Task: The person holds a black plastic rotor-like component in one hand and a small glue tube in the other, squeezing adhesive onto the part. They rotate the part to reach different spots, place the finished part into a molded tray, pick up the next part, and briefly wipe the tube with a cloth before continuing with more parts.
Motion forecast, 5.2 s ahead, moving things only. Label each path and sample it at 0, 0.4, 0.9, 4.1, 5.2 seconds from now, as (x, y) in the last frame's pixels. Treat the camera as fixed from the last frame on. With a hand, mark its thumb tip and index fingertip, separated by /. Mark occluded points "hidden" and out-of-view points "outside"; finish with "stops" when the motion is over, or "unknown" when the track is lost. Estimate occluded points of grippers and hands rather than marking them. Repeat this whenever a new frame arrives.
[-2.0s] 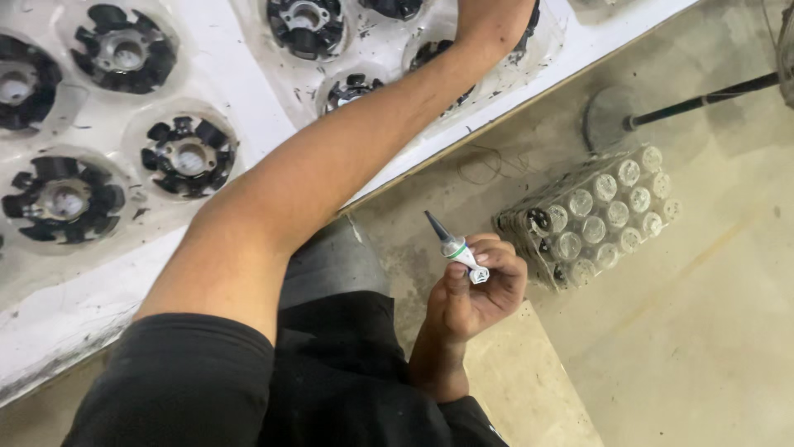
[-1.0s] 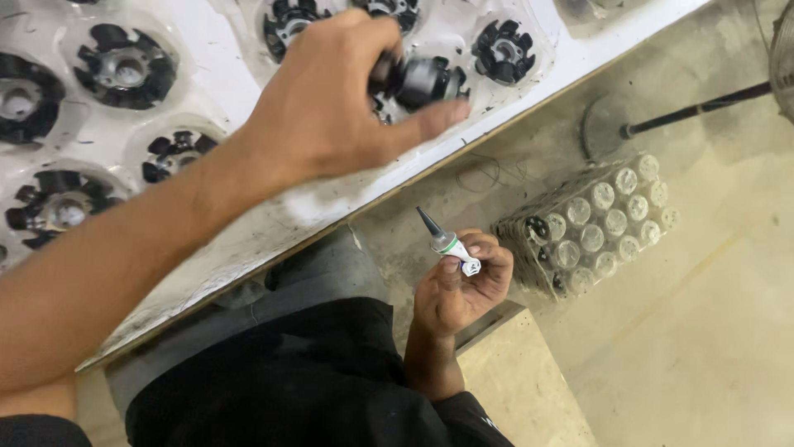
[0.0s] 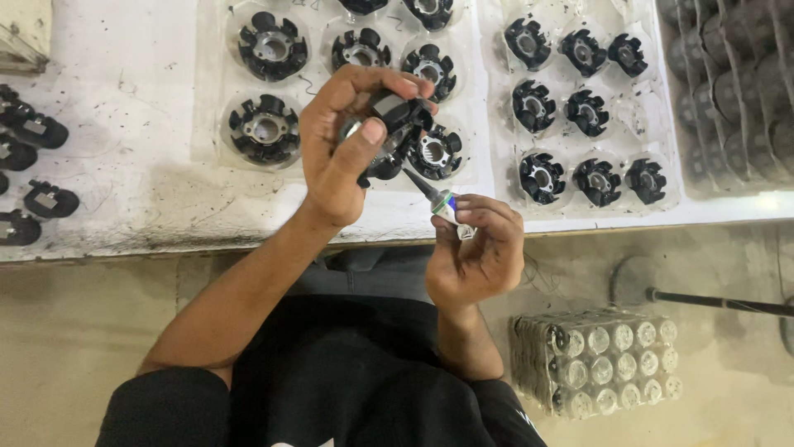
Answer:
small glue tube with nozzle: (445, 205) (414, 210) (415, 213) (465, 228) (355, 136)
black rotor-like part with metal hub: (387, 127) (367, 145) (362, 140) (629, 116) (629, 116)
black rotor-like part with metal hub: (264, 129) (264, 129) (264, 129) (264, 129) (257, 82)
left hand: (380, 121)/(407, 96) (365, 151)/(388, 120) (354, 133)/(377, 106) (292, 94)/(269, 95) (195, 65)/(244, 42)
right hand: (438, 211)/(471, 217) (413, 209)/(430, 219) (414, 215)/(431, 219) (466, 232)/(486, 235) (357, 143)/(378, 138)

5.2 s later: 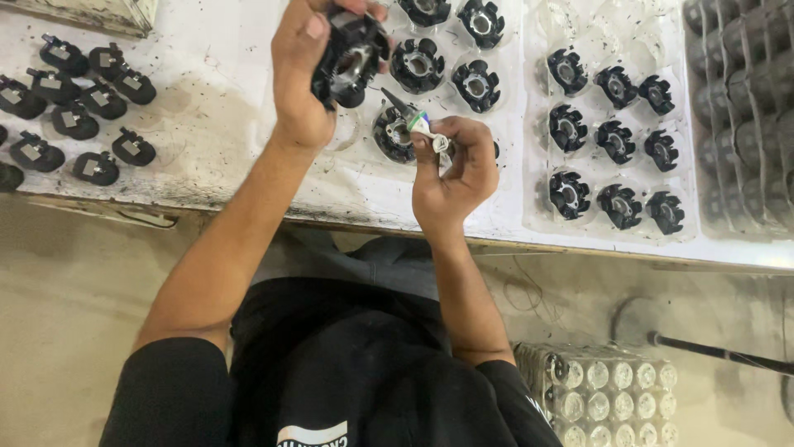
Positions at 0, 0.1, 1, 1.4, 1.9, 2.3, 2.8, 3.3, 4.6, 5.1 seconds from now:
small glue tube with nozzle: (419, 124) (415, 132) (408, 139) (414, 139) (422, 141) (422, 146) (461, 148) (467, 147) (468, 161) (458, 156)
black rotor-like part with metal hub: (351, 60) (359, 72) (363, 74) (358, 66) (372, 90) (379, 92) (334, 100) (330, 113) stops
black rotor-like part with metal hub: hidden hidden hidden hidden (346, 43) (346, 43) (346, 43) (346, 43) (422, 69) (432, 88)
left hand: (308, 35)/(350, 22) (328, 39)/(366, 33) (345, 47)/(380, 41) (317, 32)/(363, 30) (326, 62)/(374, 62) (328, 63)/(379, 66) (331, 62)/(331, 64) (376, 54)/(337, 40) (415, 56)/(444, 27) (434, 78)/(461, 55)
right hand: (418, 132)/(441, 129) (415, 145)/(434, 142) (413, 150)/(421, 144) (417, 146)/(431, 145) (422, 145)/(441, 147) (422, 153)/(441, 151) (457, 155)/(487, 159) (464, 157)/(494, 155) (462, 165)/(491, 174) (456, 160)/(477, 164)

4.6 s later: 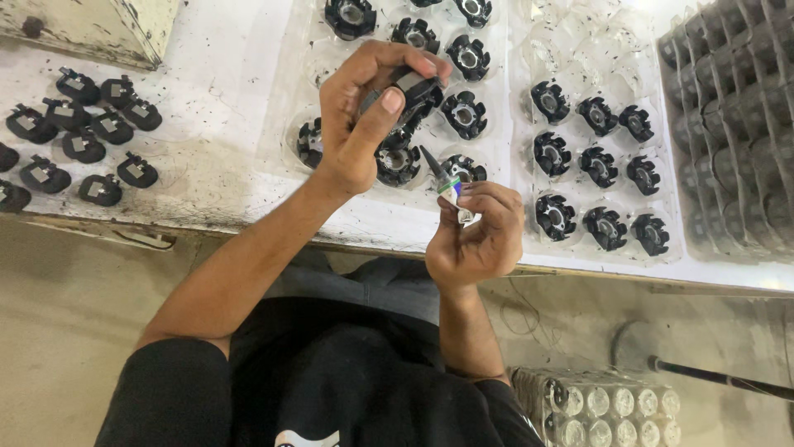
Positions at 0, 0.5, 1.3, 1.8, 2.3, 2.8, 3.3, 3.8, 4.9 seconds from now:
small glue tube with nozzle: (449, 187) (439, 183) (440, 184) (450, 183) (445, 183) (458, 158) (461, 157) (467, 159) (451, 188)
black rotor-like part with metal hub: (399, 106) (409, 122) (396, 117) (396, 132) (396, 134) (343, 76) (330, 60) hidden (344, 71)
black rotor-like part with metal hub: (414, 37) (414, 37) (414, 37) (414, 37) (414, 37) (414, 37) (414, 37) (414, 37) (413, 119)
left hand: (394, 95)/(420, 70) (411, 114)/(437, 93) (363, 88)/(403, 71) (365, 100)/(404, 95) (367, 101)/(408, 99) (320, 46)/(342, 49) (323, 15)/(334, 31) (390, 58)/(384, 54) (389, 102)/(419, 82)
right hand: (444, 191)/(469, 199) (438, 186)/(456, 190) (441, 189)/(459, 191) (448, 182)/(466, 191) (444, 186)/(463, 187) (462, 169)/(478, 159) (464, 174)/(480, 165) (477, 167)/(486, 159) (450, 196)/(471, 193)

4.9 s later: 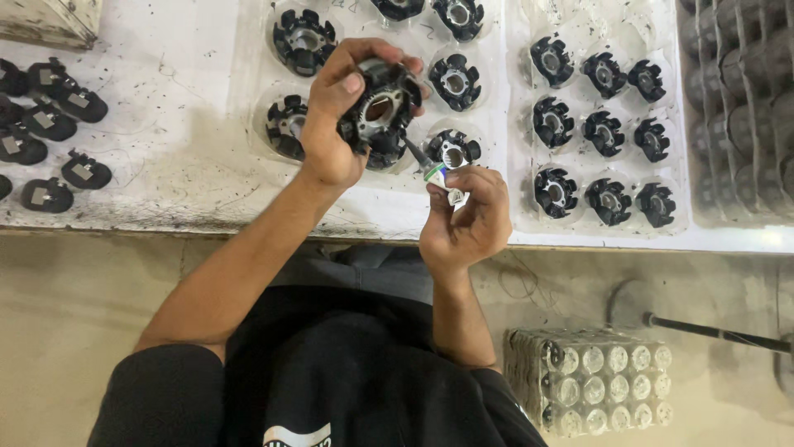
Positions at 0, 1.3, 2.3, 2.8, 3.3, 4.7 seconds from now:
small glue tube with nozzle: (435, 174) (448, 178) (429, 179) (436, 166) (478, 177) (420, 121)
black rotor-like part with metal hub: (378, 107) (381, 111) (381, 136) (379, 120) hidden (389, 56)
black rotor-like part with metal hub: (383, 153) (383, 153) (383, 153) (383, 153) (383, 153) (379, 63)
left hand: (355, 81)/(390, 53) (344, 84)/(383, 67) (346, 105)/(387, 102) (342, 83)/(385, 81) unknown
right hand: (436, 181)/(457, 180) (445, 177)/(473, 180) (430, 177)/(447, 186) (438, 176)/(461, 173) (475, 182)/(501, 182) (421, 128)/(441, 131)

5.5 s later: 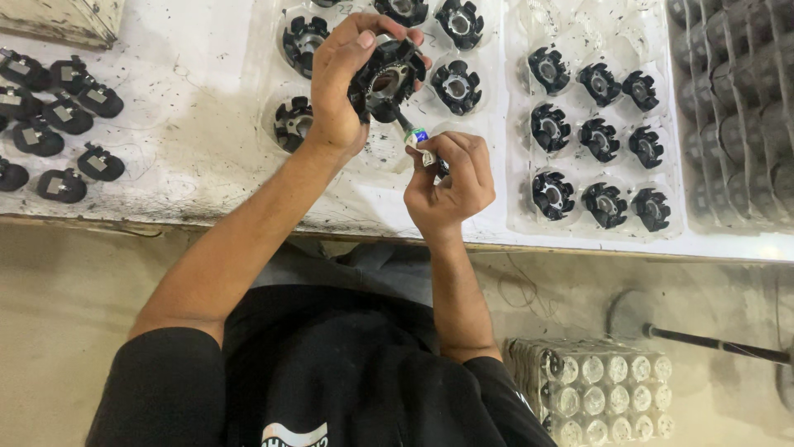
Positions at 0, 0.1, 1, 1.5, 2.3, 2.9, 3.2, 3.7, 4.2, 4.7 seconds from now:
small glue tube with nozzle: (416, 138) (418, 142) (433, 148) (437, 150) (511, 169) (528, 177) (502, 178) (451, 182) (443, 190) (445, 194)
black rotor-like part with metal hub: (386, 79) (386, 79) (384, 101) (388, 102) (405, 147) stops
black rotor-like part with metal hub: (453, 154) (453, 154) (453, 154) (453, 154) (453, 154) (444, 164) (417, 118) (395, 112) (412, 127) (410, 125)
left hand: (365, 39)/(396, 33) (364, 40)/(397, 35) (346, 66)/(398, 64) (344, 63)/(399, 66) (439, 146)/(439, 136) (458, 177)/(433, 161) (415, 144)/(400, 76) (398, 127)/(406, 83) (412, 135)/(430, 102) (405, 123)/(427, 97)
right hand: (421, 148)/(429, 144) (421, 149)/(430, 146) (433, 152)/(447, 154) (433, 156)/(455, 154) (509, 174)/(532, 178) (524, 182)/(545, 188) (506, 185)/(519, 180) (452, 187)/(472, 187) (444, 198)/(459, 195) (446, 199)/(462, 196)

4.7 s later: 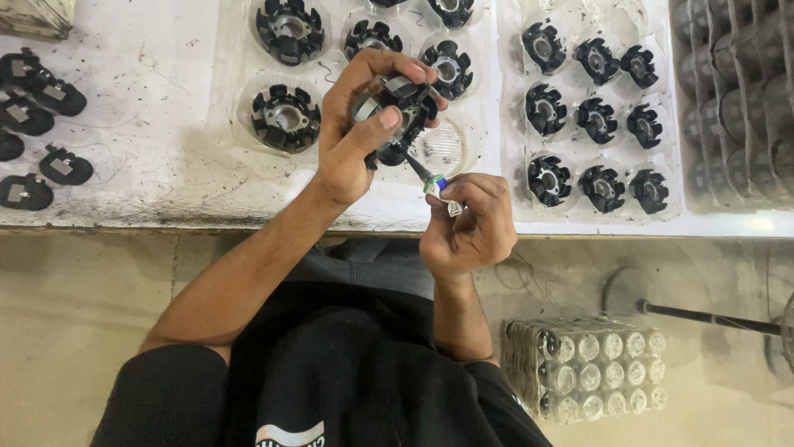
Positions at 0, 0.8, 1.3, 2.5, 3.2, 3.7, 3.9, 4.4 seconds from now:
small glue tube with nozzle: (435, 185) (440, 180) (443, 172) (510, 207) (496, 188) (468, 218) (457, 217) (452, 215)
black rotor-like part with metal hub: (395, 114) (388, 128) (391, 127) (455, 148) stops
black rotor-like part with metal hub: (447, 70) (447, 70) (447, 70) (447, 70) (417, 88) (424, 143) stops
left hand: (388, 113)/(412, 82) (343, 90)/(393, 91) (349, 86)/(401, 91) (466, 99)/(431, 75) (402, 118)/(406, 32) (423, 158)/(445, 124) (424, 159)/(450, 122) (423, 141)/(444, 121)
right hand: (436, 191)/(453, 188) (438, 181)/(456, 187) (445, 180)/(467, 177) (515, 212)/(532, 216) (496, 195)/(516, 193) (463, 216)/(487, 228) (456, 215)/(477, 228) (454, 215)/(470, 223)

